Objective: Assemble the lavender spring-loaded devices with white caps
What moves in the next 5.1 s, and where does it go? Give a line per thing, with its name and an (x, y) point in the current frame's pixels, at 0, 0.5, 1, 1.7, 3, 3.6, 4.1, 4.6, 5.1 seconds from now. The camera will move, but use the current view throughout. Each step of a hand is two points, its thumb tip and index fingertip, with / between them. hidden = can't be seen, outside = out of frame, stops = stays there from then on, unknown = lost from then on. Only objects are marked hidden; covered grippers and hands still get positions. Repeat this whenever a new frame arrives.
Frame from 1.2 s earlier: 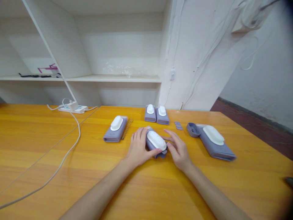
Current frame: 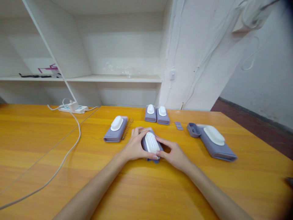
lavender device body: (152, 146) (152, 146) (152, 143) (154, 144) (155, 144) (154, 143) (153, 144) (153, 146) (153, 140)
white ribbed cap: (152, 144) (152, 143) (153, 140) (154, 141) (155, 141) (154, 139) (152, 140) (153, 140) (154, 136)
left hand: (156, 159)/(152, 129) (155, 158)/(152, 129) (154, 152)/(148, 130) (154, 155)/(151, 131) (156, 155)/(151, 132) (156, 151)/(151, 130) (154, 154)/(150, 131) stops
right hand: (157, 152)/(155, 136) (156, 152)/(155, 138) (157, 150)/(155, 138) (158, 150)/(158, 133) (160, 151)/(159, 133) (159, 147)/(157, 132) (158, 151)/(156, 134) (157, 152)/(157, 132) (160, 143)/(159, 132)

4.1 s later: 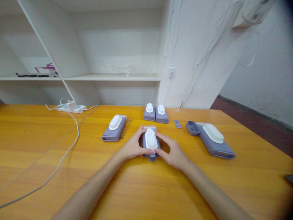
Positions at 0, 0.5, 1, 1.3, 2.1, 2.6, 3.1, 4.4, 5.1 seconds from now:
lavender device body: (151, 143) (150, 144) (151, 139) (150, 135) (153, 132) stops
white ribbed cap: (151, 139) (150, 139) (152, 135) (150, 130) (153, 128) stops
metal coil spring: (125, 128) (125, 128) (125, 128) (125, 128) (125, 128) (136, 128) hidden hidden (180, 123)
flat lavender slotted plate: (178, 124) (178, 124) (178, 124) (178, 124) (178, 124) (177, 124) (168, 148) (165, 155) (168, 152)
left hand: (153, 153)/(148, 130) (152, 153)/(148, 128) (153, 152)/(148, 127) (144, 141)/(144, 129) (142, 136)/(138, 130) (136, 134)/(136, 134) (155, 153)/(155, 153) (155, 155)/(159, 148) (166, 169)/(164, 161)
right hand: (157, 150)/(155, 133) (155, 151)/(155, 131) (159, 141)/(158, 131) (160, 143)/(156, 132) (174, 134)/(175, 128) (172, 135)/(175, 126) (168, 137)/(169, 132) (163, 142)/(159, 138) (174, 130)/(175, 129)

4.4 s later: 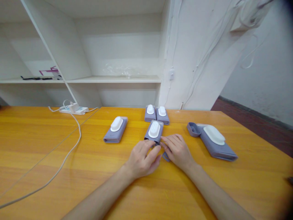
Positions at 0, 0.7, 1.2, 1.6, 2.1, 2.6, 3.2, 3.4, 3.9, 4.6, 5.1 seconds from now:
metal coil spring: hidden (180, 124) (179, 122) (179, 127) (176, 130) (185, 147) (179, 145) (177, 147) (173, 145) (172, 142) (173, 142)
flat lavender slotted plate: (166, 156) (169, 153) (163, 157) (159, 144) (155, 142) (157, 146) (156, 146) (155, 145) (153, 143) (155, 146) (155, 146)
left hand: (156, 156)/(160, 149) (167, 171)/(165, 163) (161, 162)/(159, 151) (158, 148)/(158, 150) (157, 145)/(154, 139) (158, 146)/(158, 142) (158, 147)/(157, 144) (158, 149)/(156, 143) (155, 142)/(154, 137) (157, 147)/(155, 138) (156, 147)/(155, 137)
right hand: (164, 143)/(160, 139) (174, 132)/(176, 131) (172, 133)/(173, 129) (169, 135)/(173, 127) (164, 140)/(169, 129) (162, 140)/(167, 144) (160, 143)/(161, 137) (159, 145)/(158, 138) (158, 145)/(157, 142) stops

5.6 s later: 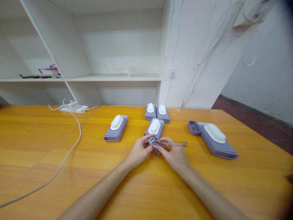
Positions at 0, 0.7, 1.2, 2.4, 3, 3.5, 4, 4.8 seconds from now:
metal coil spring: (172, 144) (172, 150) (170, 147) (171, 145) (171, 147) (168, 142) (171, 142) (169, 132)
left hand: (158, 146)/(156, 136) (158, 145)/(157, 136) (158, 148)/(158, 137) (158, 149)/(160, 140) (157, 149)/(160, 141) (156, 146)/(159, 138) (156, 145)/(158, 137) (162, 156)/(156, 141)

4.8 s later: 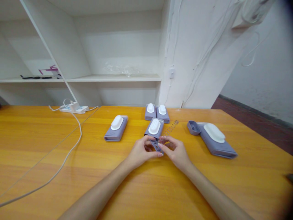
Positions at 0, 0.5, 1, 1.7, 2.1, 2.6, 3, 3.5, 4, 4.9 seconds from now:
metal coil spring: (168, 132) (156, 129) (156, 129) (156, 128) (169, 152) (157, 132) (155, 129) (156, 136) (156, 127) (175, 137)
flat lavender slotted plate: (156, 145) (157, 138) (157, 139) (156, 140) (156, 140) (156, 141) (156, 140) (156, 140) (153, 139) (158, 142)
lavender oval cup piece: (194, 128) (194, 128) (194, 128) (194, 128) (194, 128) (194, 128) (194, 128) (194, 128) (194, 126) (181, 128)
left hand: (162, 155)/(157, 141) (155, 143)/(152, 141) (153, 140)/(151, 142) (153, 139)/(150, 134) (154, 140)/(152, 136) (153, 139)/(153, 136) (153, 139)/(153, 136) (154, 139)/(153, 136) (151, 138)/(150, 136) (158, 145)/(156, 140)
right hand: (159, 144)/(159, 140) (159, 143)/(159, 135) (159, 144)/(159, 137) (158, 145)/(159, 138) (158, 146)/(160, 138) (158, 145)/(159, 140) (158, 145)/(160, 139) (158, 145)/(159, 139) (178, 133)/(182, 123) (166, 138)/(166, 131)

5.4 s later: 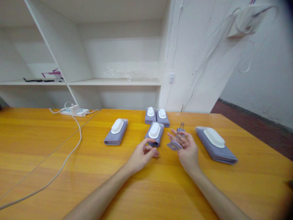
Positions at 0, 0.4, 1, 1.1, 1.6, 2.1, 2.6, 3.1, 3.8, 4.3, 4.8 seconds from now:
metal coil spring: (179, 133) (191, 141) (188, 141) (186, 142) (185, 143) (186, 137) (186, 140) (173, 149) (184, 149) (178, 151) (179, 149)
flat lavender slotted plate: (174, 146) (205, 153) (207, 144) (205, 151) (189, 158) (172, 145) (183, 148) (182, 161) (207, 157) (196, 157) (197, 154)
lavender oval cup piece: (181, 133) (181, 133) (181, 133) (181, 133) (181, 133) (181, 135) (176, 130) (153, 139) (153, 144) (153, 145) (154, 147)
left hand: (159, 149)/(156, 144) (158, 149)/(156, 144) (158, 149)/(156, 145) (158, 149)/(156, 145) (158, 149)/(156, 145) (158, 149)/(156, 146) (158, 148)/(156, 144) (152, 141)/(155, 139) (151, 141)/(154, 140) (152, 143)/(156, 142) (155, 146)/(155, 142)
right hand: (173, 139)/(179, 134) (185, 134)/(185, 139) (174, 136)/(174, 136) (174, 136)/(172, 135) (177, 135)/(176, 129) (175, 138)/(182, 134) (179, 135)/(185, 135) (162, 144)/(163, 142) (170, 141)/(167, 140) (160, 146)/(158, 143) (161, 144)/(159, 144)

